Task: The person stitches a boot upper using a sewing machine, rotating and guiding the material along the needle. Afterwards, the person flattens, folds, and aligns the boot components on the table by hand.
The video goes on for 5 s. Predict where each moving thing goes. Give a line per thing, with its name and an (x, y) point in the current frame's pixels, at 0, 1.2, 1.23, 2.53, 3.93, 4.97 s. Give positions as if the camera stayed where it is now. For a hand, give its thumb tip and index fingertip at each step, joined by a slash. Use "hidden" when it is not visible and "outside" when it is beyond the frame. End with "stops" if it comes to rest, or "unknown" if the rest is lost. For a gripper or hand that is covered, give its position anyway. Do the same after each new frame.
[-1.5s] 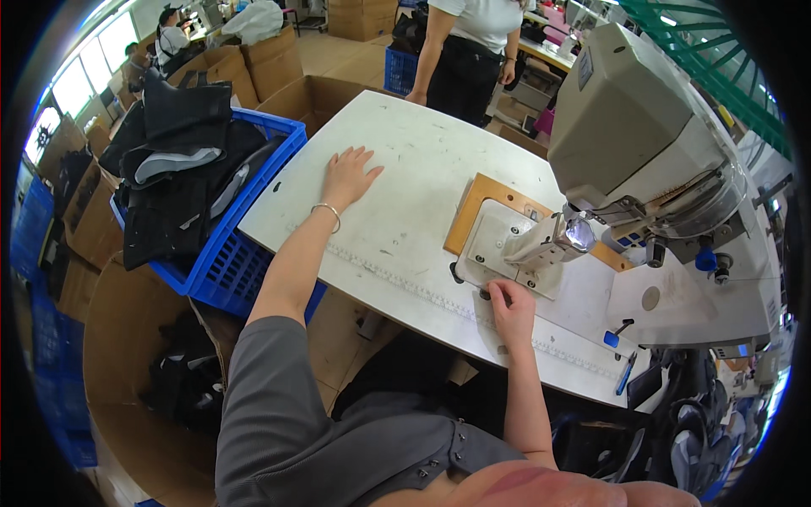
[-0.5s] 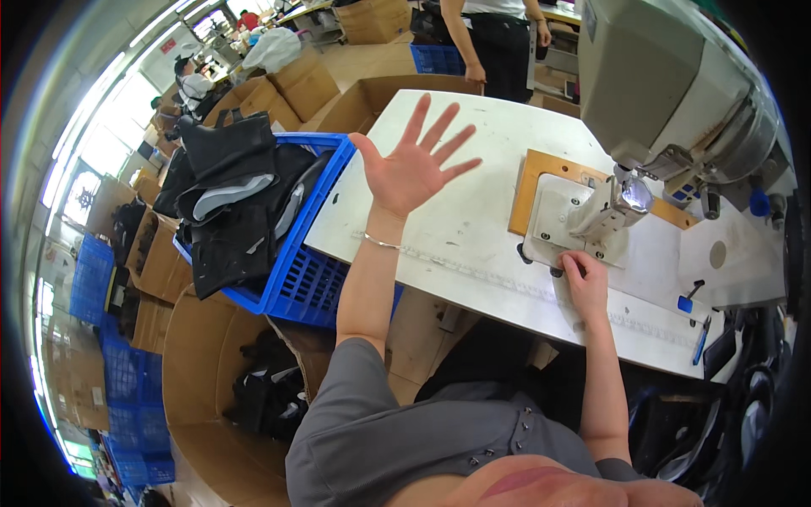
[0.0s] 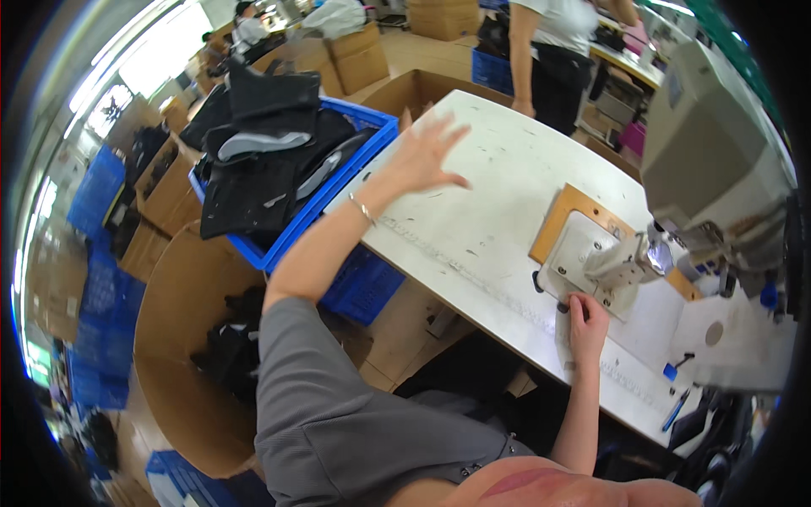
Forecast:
black boot upper with straps: (272, 99) (289, 89) (291, 89) (488, 211) (487, 206) (503, 213)
left hand: (451, 152)/(473, 126) (278, 81)/(267, 87) (280, 78)/(269, 84) (517, 213)/(519, 178) (514, 154)/(495, 146) (521, 169)/(501, 147)
right hand: (575, 300)/(573, 298) (566, 305)/(567, 305) (566, 305)/(567, 305) (523, 297)/(561, 251) (502, 209)/(528, 191) (520, 216)/(539, 194)

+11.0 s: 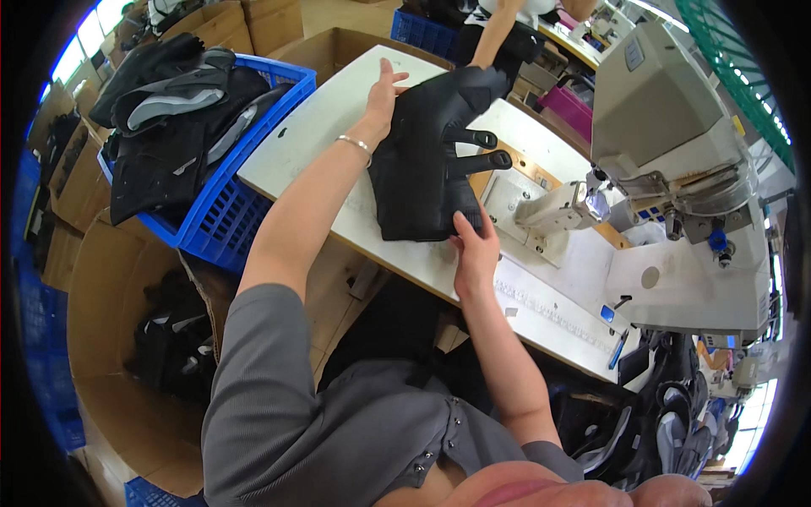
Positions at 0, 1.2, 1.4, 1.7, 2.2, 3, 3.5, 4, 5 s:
black boot upper with straps: (424, 152) (436, 224) (432, 234) (448, 257) (479, 301) (495, 312) (483, 312) stops
left hand: (382, 60)/(408, 77) (427, 166)/(420, 165) (424, 156)/(421, 184) (455, 187)/(464, 218) (493, 294)/(479, 287) (516, 283)/(511, 266) (402, 66)/(472, 86) (372, 57)/(415, 68) (480, 154)/(481, 105)
right hand: (460, 216)/(472, 200) (442, 168)/(448, 159) (430, 173)/(444, 181) (459, 194)/(477, 205) (501, 225)/(506, 230) (539, 242)/(536, 263) (545, 243)/(539, 268) stops

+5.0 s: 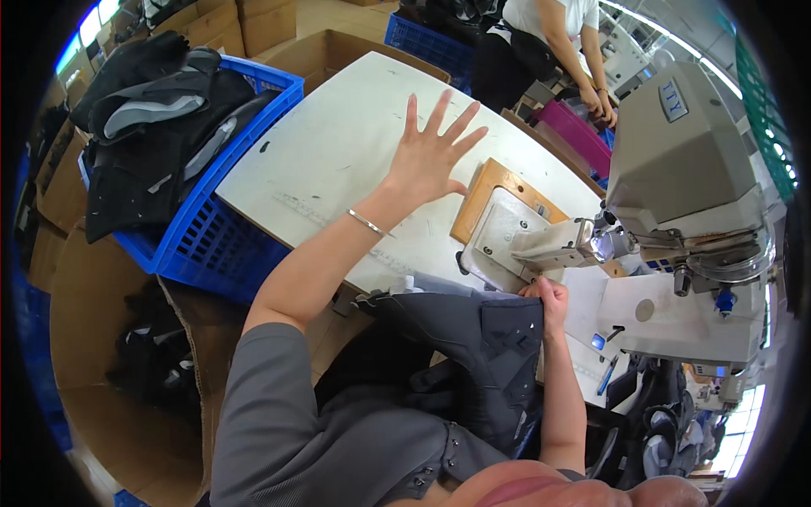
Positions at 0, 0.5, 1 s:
black boot upper with straps: (475, 342) (474, 343) (515, 373)
left hand: (478, 182)/(483, 128) (507, 305)/(511, 279) (536, 347)/(523, 339)
right hand: (542, 276)/(533, 300) (543, 275)/(536, 301) (557, 274)/(551, 294)

